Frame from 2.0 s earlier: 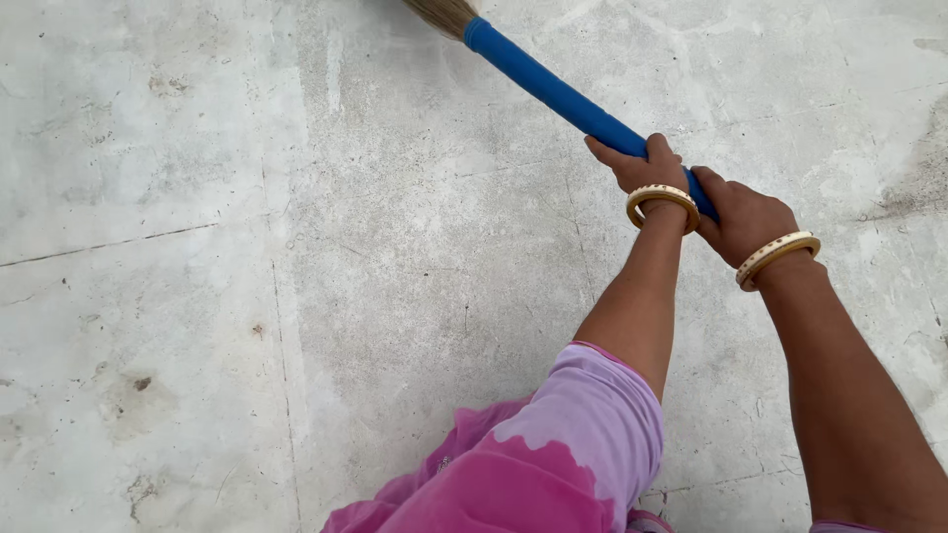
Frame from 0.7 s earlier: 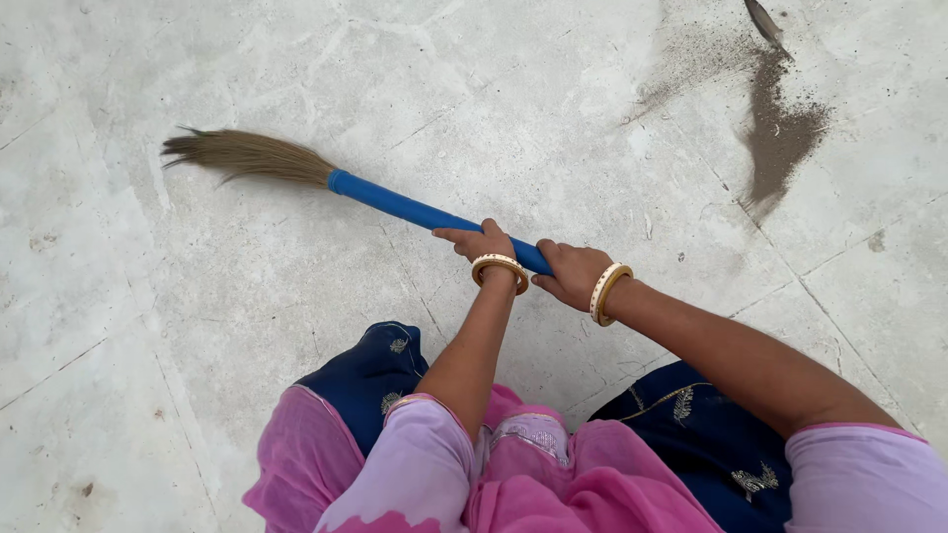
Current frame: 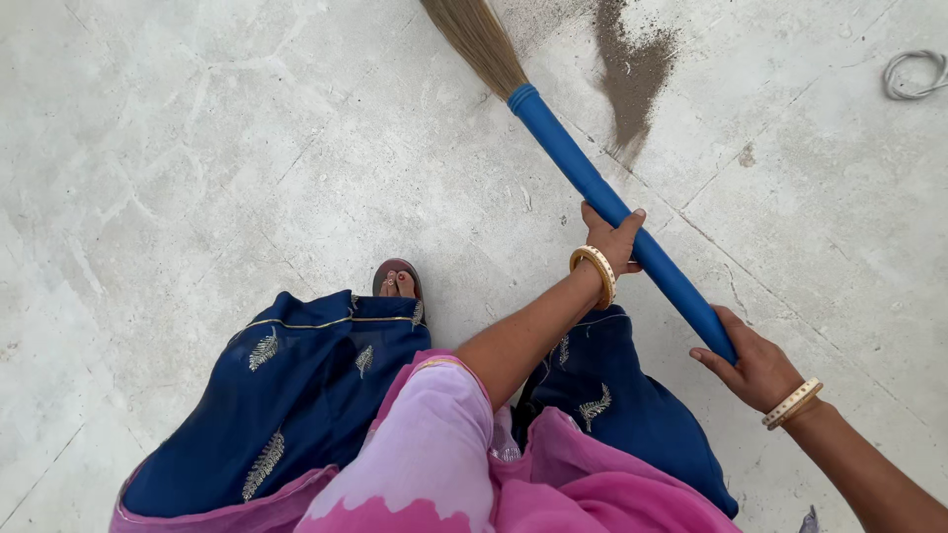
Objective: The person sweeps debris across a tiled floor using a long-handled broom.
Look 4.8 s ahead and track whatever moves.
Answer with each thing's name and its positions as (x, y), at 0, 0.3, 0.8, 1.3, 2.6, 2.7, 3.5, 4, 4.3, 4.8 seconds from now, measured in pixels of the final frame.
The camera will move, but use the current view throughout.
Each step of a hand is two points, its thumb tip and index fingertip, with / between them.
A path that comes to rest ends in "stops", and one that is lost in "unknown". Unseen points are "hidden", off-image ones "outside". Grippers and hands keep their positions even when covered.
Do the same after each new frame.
grass broom with blue handle: (527, 105) (508, 211) (805, 70) (643, 295) (916, 52) (831, 16) outside outside outside outside
left hand: (636, 221)/(582, 210) (637, 281)/(592, 280) (868, 244)/(830, 235) (773, 408)/(765, 413) (873, 251)/(834, 225) (859, 223)/(811, 204) (683, 127)/(659, 75) outside (468, 6)/(431, 7) outside
right hand: (689, 351)/(710, 308) (721, 370)/(738, 351) (839, 376)/(893, 389) (826, 512)/(867, 511) (880, 340)/(895, 378) (836, 317)/(858, 347) (621, 187)/(643, 201) outside (497, 92)/(529, 81) (436, 55)/(458, 16)

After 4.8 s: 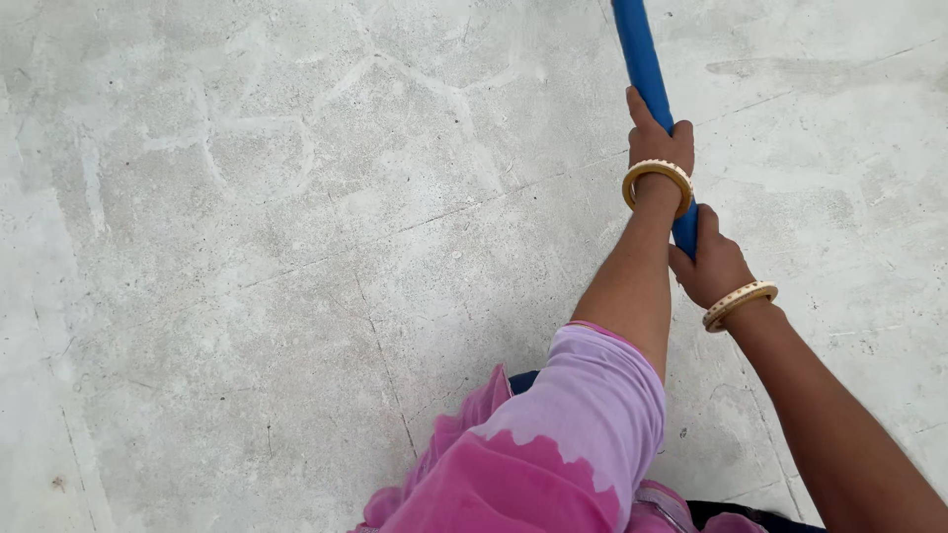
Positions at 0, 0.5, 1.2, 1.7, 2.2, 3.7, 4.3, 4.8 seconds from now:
grass broom with blue handle: (630, 15) (623, 20) (726, 222) outside (926, 274) outside outside outside
left hand: (676, 132)/(624, 98) (649, 159)/(612, 113) (789, 376)/(738, 327) outside (917, 436)/(865, 372) (928, 437)/outside (918, 491)/outside (794, 438)/(868, 451)
right hand: (665, 243)/(702, 215) (634, 245)/(644, 253) (780, 465)/(793, 453) (889, 459)/(881, 458) (914, 523)/(922, 511) outside outside outside

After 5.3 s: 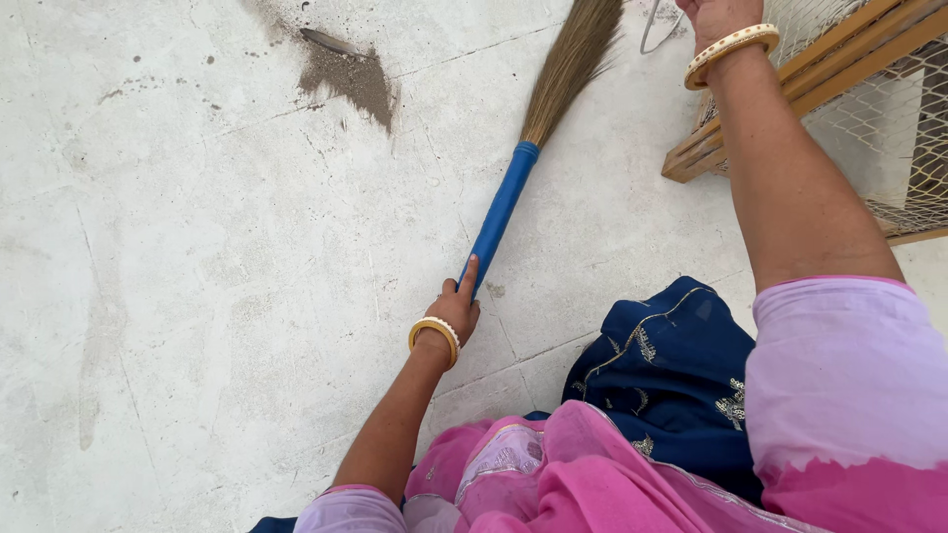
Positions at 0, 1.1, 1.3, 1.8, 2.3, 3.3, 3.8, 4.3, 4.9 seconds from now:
grass broom with blue handle: (523, 158) (589, 187) (525, 118) (519, 144) (422, 97) (484, 93) (465, 118) (548, 172) (556, 46)
white cable with looped end: (661, 24) outside (545, 16) (576, 29) (606, 40) (661, 185) (650, 139) stops
left hand: (473, 309)/(473, 258) (516, 322)/(524, 273) (494, 277)/(488, 225) (461, 282)/(468, 233) (435, 253)/(411, 206) (455, 260)/(442, 209) (446, 266)/(437, 216) (485, 306)/(490, 260) (511, 243)/(488, 175)
right hand: outside (539, 15)/(550, 2) (535, 54)/(547, 42) unknown

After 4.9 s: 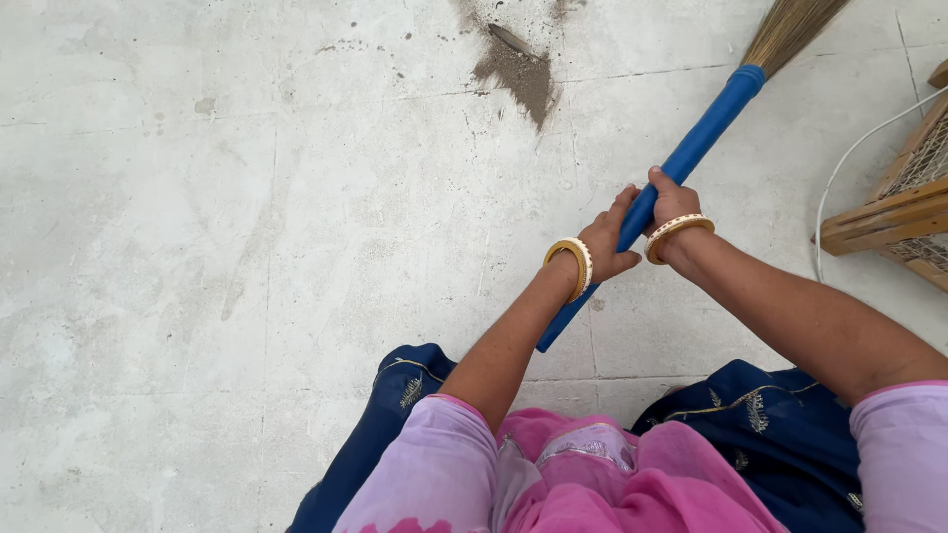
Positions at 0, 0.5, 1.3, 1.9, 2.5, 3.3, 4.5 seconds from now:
grass broom with blue handle: (744, 84) (674, 74) (608, 232) (553, 163) (684, 95) (455, 171) (429, 82)
left hand: (635, 261)/(631, 192) (689, 258)/(645, 224) (638, 252)/(626, 262) (582, 207)/(574, 221) (626, 210)/(607, 215) (573, 220)/(528, 220) (523, 178)/(475, 158)
right hand: (658, 168)/(644, 190) (655, 155)/(667, 172) (711, 298)/(719, 272) (650, 239)/(666, 217) (740, 209)/(774, 226) (610, 261)/(637, 263) (489, 248)/(508, 257)

